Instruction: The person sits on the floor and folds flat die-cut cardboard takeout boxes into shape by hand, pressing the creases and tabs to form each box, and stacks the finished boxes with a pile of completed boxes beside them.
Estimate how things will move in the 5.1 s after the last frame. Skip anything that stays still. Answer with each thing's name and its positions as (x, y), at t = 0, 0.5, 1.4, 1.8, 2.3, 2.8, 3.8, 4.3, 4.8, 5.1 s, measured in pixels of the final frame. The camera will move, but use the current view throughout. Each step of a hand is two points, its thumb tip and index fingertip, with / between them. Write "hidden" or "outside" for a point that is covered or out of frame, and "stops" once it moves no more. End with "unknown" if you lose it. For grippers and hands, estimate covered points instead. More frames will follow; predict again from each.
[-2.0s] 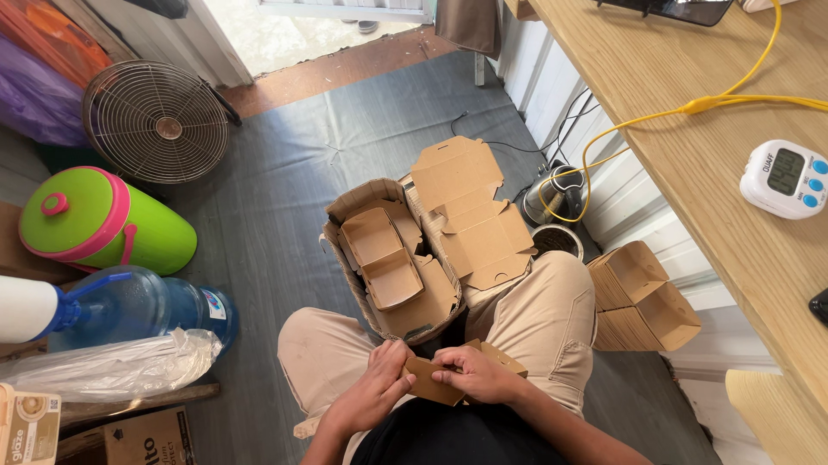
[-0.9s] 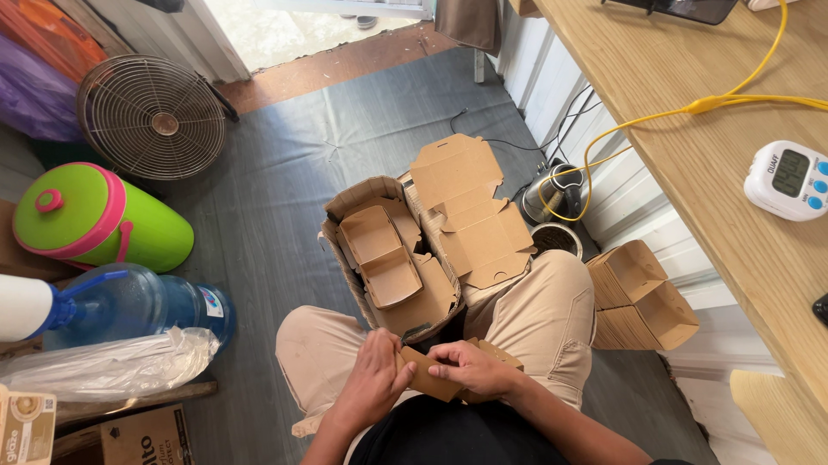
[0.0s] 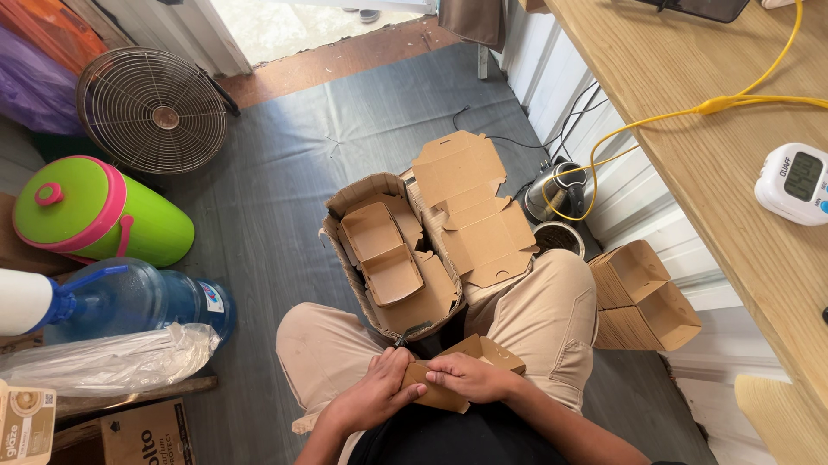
folded brown cardboard takeout box: (462, 369) (462, 368) (462, 365) (436, 323) (438, 310) (443, 312) (454, 338) (426, 337) (469, 332) (471, 333)
left hand: (424, 389)/(410, 371) (427, 383)/(412, 364) (434, 372)/(416, 352) (438, 362)/(428, 337) (426, 340)/(415, 337) (425, 335)/(415, 335) (449, 356)/(428, 297) (398, 346)/(396, 302) (387, 381)/(367, 311) (440, 396)/(439, 364)
right hand: (426, 376)/(438, 384) (430, 372)/(441, 380) (429, 368)/(438, 373) (453, 318)/(439, 301) (447, 325)/(441, 313) (446, 331)/(437, 326) (468, 345)/(456, 336) (454, 374)/(447, 339) (527, 306)/(508, 279) (513, 278)/(493, 262)

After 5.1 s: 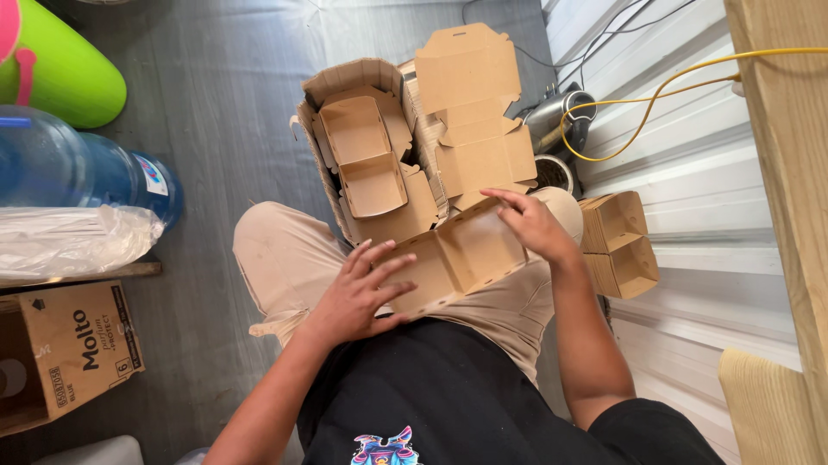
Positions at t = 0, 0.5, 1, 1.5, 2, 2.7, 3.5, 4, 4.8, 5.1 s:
folded brown cardboard takeout box: (446, 258) (421, 246) (399, 220) (392, 227) (397, 225) (404, 219) (405, 215) (368, 132) (359, 144) (364, 148)
left hand: (407, 314)/(411, 285) (381, 307)/(388, 297) (378, 280)/(375, 266) (380, 288)/(376, 283) (390, 289)/(386, 285) (394, 285)/(392, 281) (393, 284)/(398, 277) (384, 194)/(393, 181) (371, 201)/(371, 195) (412, 201)/(370, 194)
right hand: (499, 210)/(481, 190) (475, 183)/(449, 187) (449, 198)/(442, 194) (437, 205)/(432, 194) (441, 210)/(436, 198) (448, 208)/(442, 198) (452, 206)/(445, 195) stops

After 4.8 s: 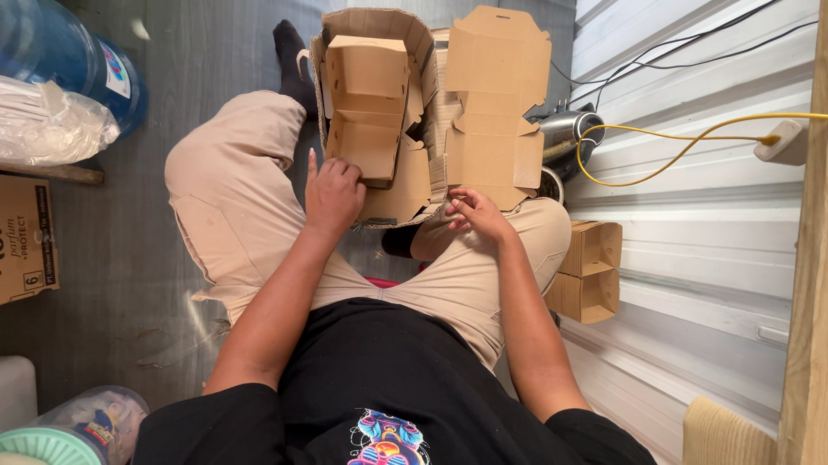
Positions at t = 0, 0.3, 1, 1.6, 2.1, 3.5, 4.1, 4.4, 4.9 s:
folded brown cardboard takeout box: (366, 108) (370, 114) (373, 121) (378, 116) (380, 115) (376, 124) (379, 119) (375, 120) (376, 129)
left hand: (363, 171)/(365, 165) (406, 182)/(364, 164) (412, 188)/(388, 163) (412, 196)/(399, 167) (416, 189)/(409, 167) (416, 193)/(413, 177) (423, 184)/(416, 165) (421, 188)/(409, 163) (417, 186)/(412, 160)
right hand: (443, 193)/(438, 182) (444, 193)/(439, 183) (453, 198)/(446, 183) (383, 132)/(381, 70) (384, 127)/(379, 85) (384, 112)/(380, 43) (444, 137)/(453, 83) (437, 195)/(440, 163) (421, 186)/(434, 153)

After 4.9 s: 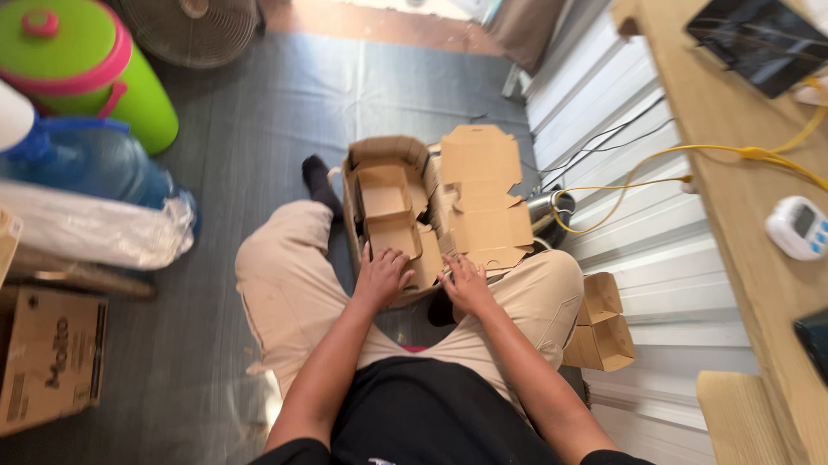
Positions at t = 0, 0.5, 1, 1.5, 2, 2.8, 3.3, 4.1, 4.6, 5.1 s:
left hand: (425, 264)/(418, 244) (424, 278)/(416, 258) (387, 306)/(383, 297) (386, 301)/(382, 295) (386, 300)/(383, 291) (385, 300)/(383, 291) (385, 300)/(383, 291) (387, 299)/(385, 289) (388, 298)/(386, 283) (385, 295)/(385, 258)
right hand: (428, 267)/(435, 238) (409, 246)/(407, 238) (369, 290)/(366, 281) (367, 288)/(371, 287) (370, 289)/(372, 286) (373, 287)/(372, 280) (374, 288)/(373, 279) (375, 287)/(374, 278) (374, 282)/(374, 276) (369, 270)/(368, 257)

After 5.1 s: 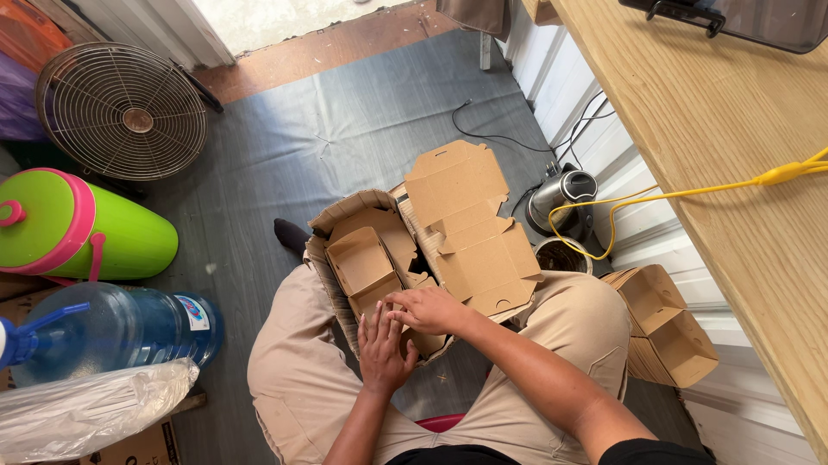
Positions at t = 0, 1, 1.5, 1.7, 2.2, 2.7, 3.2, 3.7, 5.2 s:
left hand: (411, 337)/(398, 300) (412, 336)/(401, 304) (412, 336)/(401, 304) (413, 336)/(401, 304) (413, 337)/(402, 307) (412, 337)/(403, 309) (413, 336)/(403, 309) (413, 337)/(404, 311) (437, 313)/(429, 292)
right hand: (387, 316)/(385, 297) (388, 319)/(381, 297) (389, 320)/(382, 298) (390, 319)/(383, 298) (391, 318)/(387, 300) (393, 319)/(390, 301) (393, 318)/(390, 302) (393, 319)/(391, 305) (468, 239)/(465, 245)

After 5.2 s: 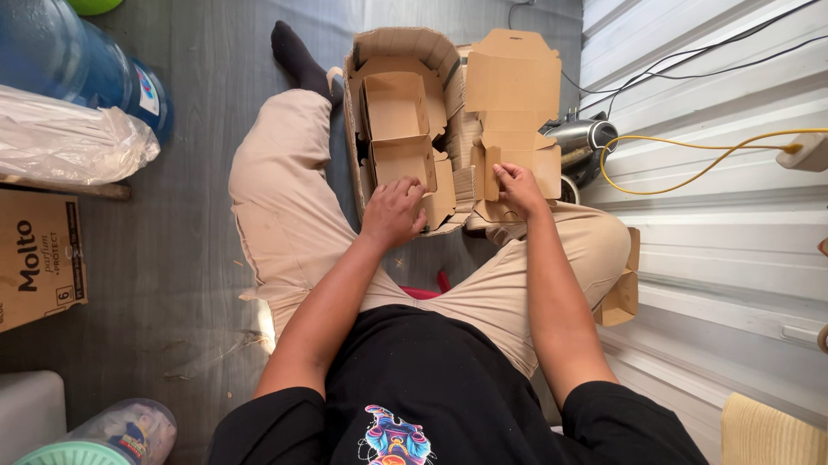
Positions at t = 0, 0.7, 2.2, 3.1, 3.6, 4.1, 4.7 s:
flat die-cut cardboard box blank: (515, 127) (513, 129) (475, 208) (504, 213) (504, 236) stops
left hand: (427, 207)/(428, 184) (427, 207)/(429, 182) (372, 276)/(394, 226) (395, 269)/(394, 254) (389, 248)/(377, 248) (403, 247)/(391, 247) (396, 260)/(385, 249)
right hand: (482, 151)/(473, 156) (508, 139)/(509, 153) (418, 263)/(416, 232) (410, 254)/(402, 242) (405, 253)/(404, 238) (411, 252)/(409, 234) (409, 259)/(400, 246)

